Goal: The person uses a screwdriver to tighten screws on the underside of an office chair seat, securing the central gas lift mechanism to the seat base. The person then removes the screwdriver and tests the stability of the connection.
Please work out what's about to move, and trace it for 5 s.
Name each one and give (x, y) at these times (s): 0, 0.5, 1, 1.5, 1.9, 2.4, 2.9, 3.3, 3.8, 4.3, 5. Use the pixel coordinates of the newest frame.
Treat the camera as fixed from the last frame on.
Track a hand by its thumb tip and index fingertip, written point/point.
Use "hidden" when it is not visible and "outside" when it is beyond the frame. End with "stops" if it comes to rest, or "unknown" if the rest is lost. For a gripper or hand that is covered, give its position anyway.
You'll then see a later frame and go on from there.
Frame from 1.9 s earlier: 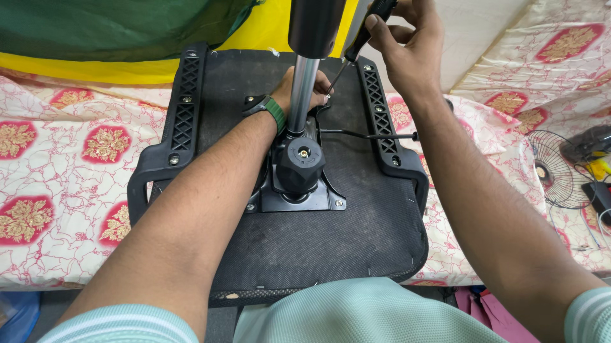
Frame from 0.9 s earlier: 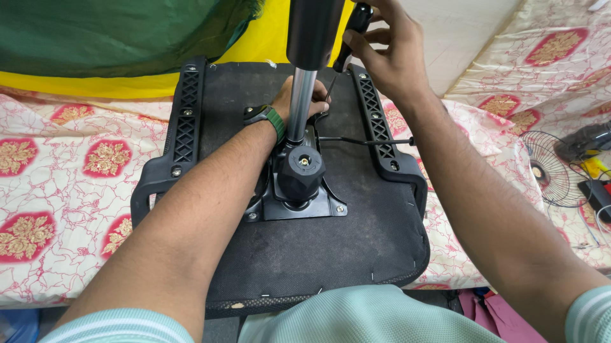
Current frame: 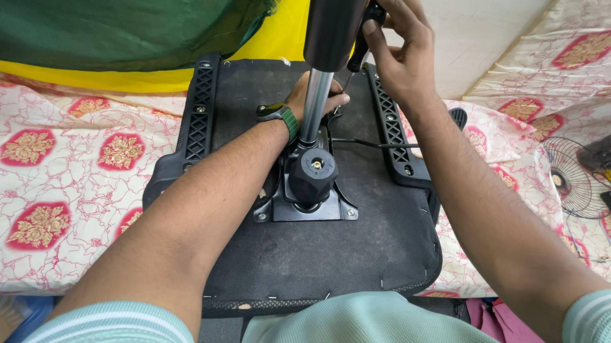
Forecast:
right hand: (370, 27)/outside (375, 22)/outside (377, 15)/outside (364, 25)/outside (365, 18)/outside (357, 27)/outside (363, 39)/outside (350, 66)/(355, 42) (346, 70)/(359, 68) (345, 75)/(356, 82) (343, 76)/(341, 77)

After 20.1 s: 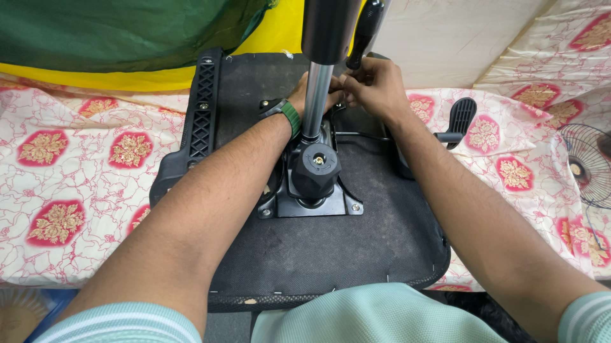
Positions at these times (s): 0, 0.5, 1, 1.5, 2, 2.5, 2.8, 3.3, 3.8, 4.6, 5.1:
black-handled screwdriver: (357, 53) (355, 54) (356, 53) (353, 58) (350, 60) (342, 71) (345, 68) (347, 70) (349, 69) (348, 64) (353, 64)
left hand: (346, 97)/(343, 92) (346, 95)/(344, 92) (345, 96)/(344, 91) (343, 95)/(340, 94) (344, 96)/(342, 95) (346, 94)/(342, 96) (346, 96)/(342, 97) (342, 93)/(345, 100) (334, 72)/(337, 92) (286, 53)/(319, 109) (289, 50)/(322, 110)
right hand: (342, 76)/(348, 76) (343, 76)/(350, 83) (341, 80)/(352, 86) (341, 83)/(348, 87) (354, 55)/(358, 28) (344, 55)/(372, 3) (364, 28)/(361, 11) (364, 49)/(350, 22) (364, 48)/(360, 30) (354, 46)/(352, 39) (355, 42)/(357, 45)

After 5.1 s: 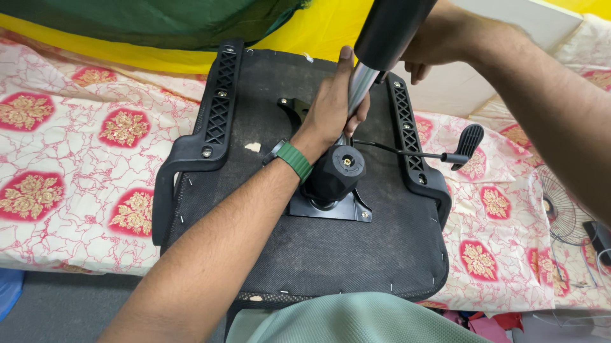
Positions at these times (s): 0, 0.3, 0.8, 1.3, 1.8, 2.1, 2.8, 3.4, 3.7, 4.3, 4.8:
black-handled screwdriver: (382, 76) (382, 74) (377, 77) (388, 77) (436, 97) (461, 112) (483, 198) (460, 225) hidden hidden hidden
left hand: (339, 53)/(354, 117) (333, 61)/(357, 120) (337, 76)/(355, 122) (352, 112)/(356, 95) (376, 202)/(347, 155) (376, 200)/(352, 164) (366, 194)/(353, 165) (364, 194)/(349, 163) (366, 195)/(352, 165) (380, 205)/(349, 162) (335, 212)/(308, 130)
right hand: (389, 56)/(388, 59) (402, 62)/(403, 37) (394, 65)/(386, 58) (393, 60)/(399, 56) (472, 94)/(453, 104) (475, 129)/(444, 122) (499, 197)/(469, 201) (456, 231)/(456, 228) (433, 227)/(442, 230) (494, 201)/(498, 193) (313, 160)/(339, 146)

